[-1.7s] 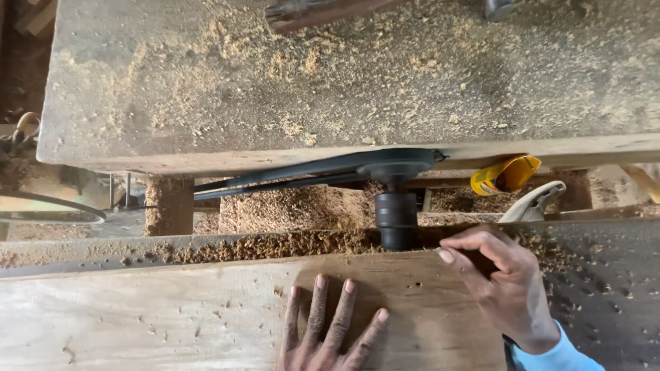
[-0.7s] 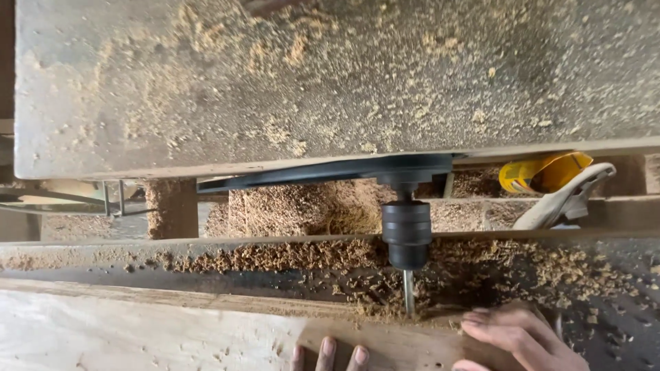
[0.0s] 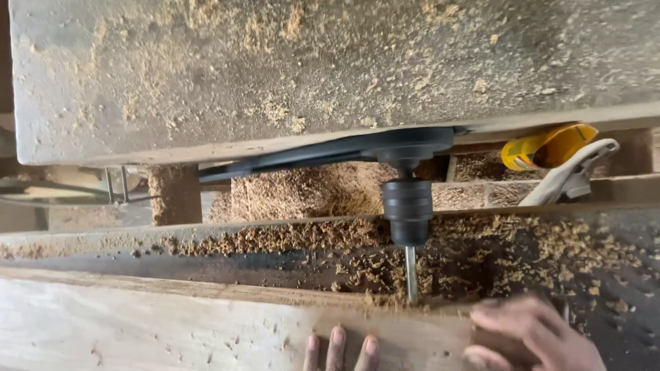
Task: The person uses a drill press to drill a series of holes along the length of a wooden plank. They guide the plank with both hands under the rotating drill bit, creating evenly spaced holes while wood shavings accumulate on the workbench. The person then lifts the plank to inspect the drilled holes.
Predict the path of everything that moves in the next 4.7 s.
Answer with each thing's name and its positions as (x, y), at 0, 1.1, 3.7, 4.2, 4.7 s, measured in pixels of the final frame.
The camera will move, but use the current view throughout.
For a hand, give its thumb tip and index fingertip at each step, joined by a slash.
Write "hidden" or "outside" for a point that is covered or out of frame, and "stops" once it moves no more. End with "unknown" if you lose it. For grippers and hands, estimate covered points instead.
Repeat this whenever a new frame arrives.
long light wooden plank: (232, 345) (239, 340) (218, 361) (243, 346) (245, 340)
left hand: (376, 356)/(376, 348) outside/(428, 336) unknown
right hand: (473, 358)/(477, 326) (491, 298)/(492, 266) (486, 364)/outside (508, 368)/(510, 345) (500, 332)/(487, 311)

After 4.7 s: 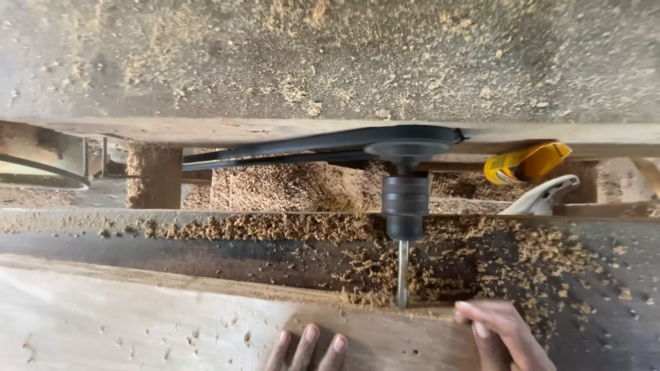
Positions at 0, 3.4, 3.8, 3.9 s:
long light wooden plank: (217, 338) (210, 349) (198, 350) (198, 350)
left hand: (341, 365)/(340, 344) (323, 369)/(325, 356) outside/(353, 366) outside
right hand: (474, 328)/(462, 308) (445, 347)/(439, 333) (448, 330)/(439, 318) (448, 327)/(439, 314)

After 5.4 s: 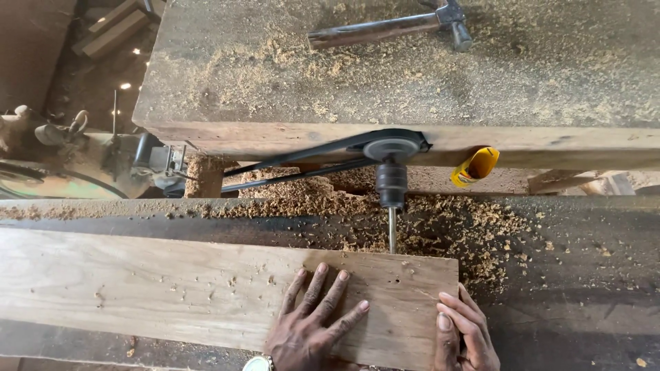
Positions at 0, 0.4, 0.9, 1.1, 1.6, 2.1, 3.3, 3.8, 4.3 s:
long light wooden plank: (229, 295) (231, 292) (232, 290) (234, 289) (234, 288) (239, 283) (237, 278) stops
left hand: outside/(369, 300) outside/(370, 297) (367, 370)/(371, 293) (368, 368)/(371, 293) (371, 366)/(371, 291) (372, 281)/(348, 227) (333, 295)/(326, 282) (333, 293)/(328, 283) (335, 280)/(327, 265)
right hand: (444, 313)/(441, 306) (442, 306)/(442, 300) (442, 303)/(442, 295) (444, 300)/(443, 294) (445, 297)/(445, 291) (445, 300)/(459, 278) (454, 298)/(454, 288) (454, 301)/(451, 286) (443, 287)/(443, 273)

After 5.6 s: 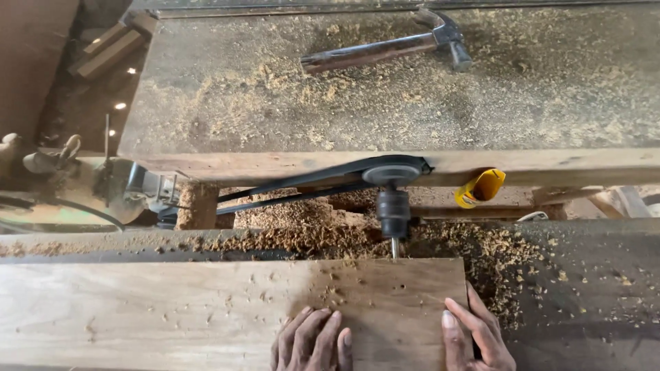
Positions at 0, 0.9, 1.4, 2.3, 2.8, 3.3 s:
long light wooden plank: (229, 314) (238, 306) (235, 313) (237, 302) (241, 303) (245, 285)
left hand: (346, 326)/(335, 311) (341, 330)/(334, 322) (369, 278)/(342, 252) (342, 326)/(333, 313) unknown
right hand: (449, 312)/(450, 299) (454, 314)/(452, 302) (445, 322)/(447, 307) (447, 310)/(448, 301) (449, 309)/(454, 304) (444, 291)/(445, 285)

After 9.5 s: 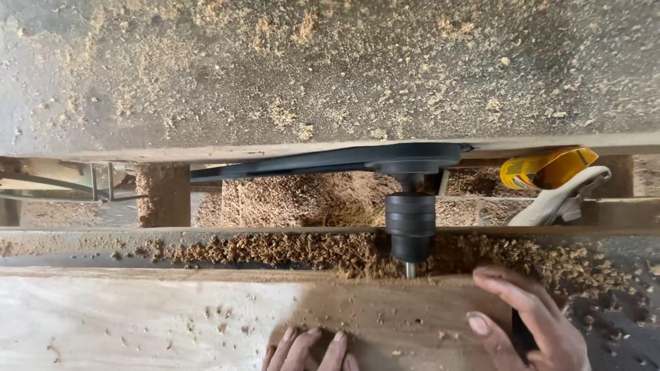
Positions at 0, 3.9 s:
long light wooden plank: (222, 330) (156, 370)
left hand: (343, 351)/(342, 335) outside/(267, 355)
right hand: (474, 314)/(480, 283) (424, 359)/(422, 340)

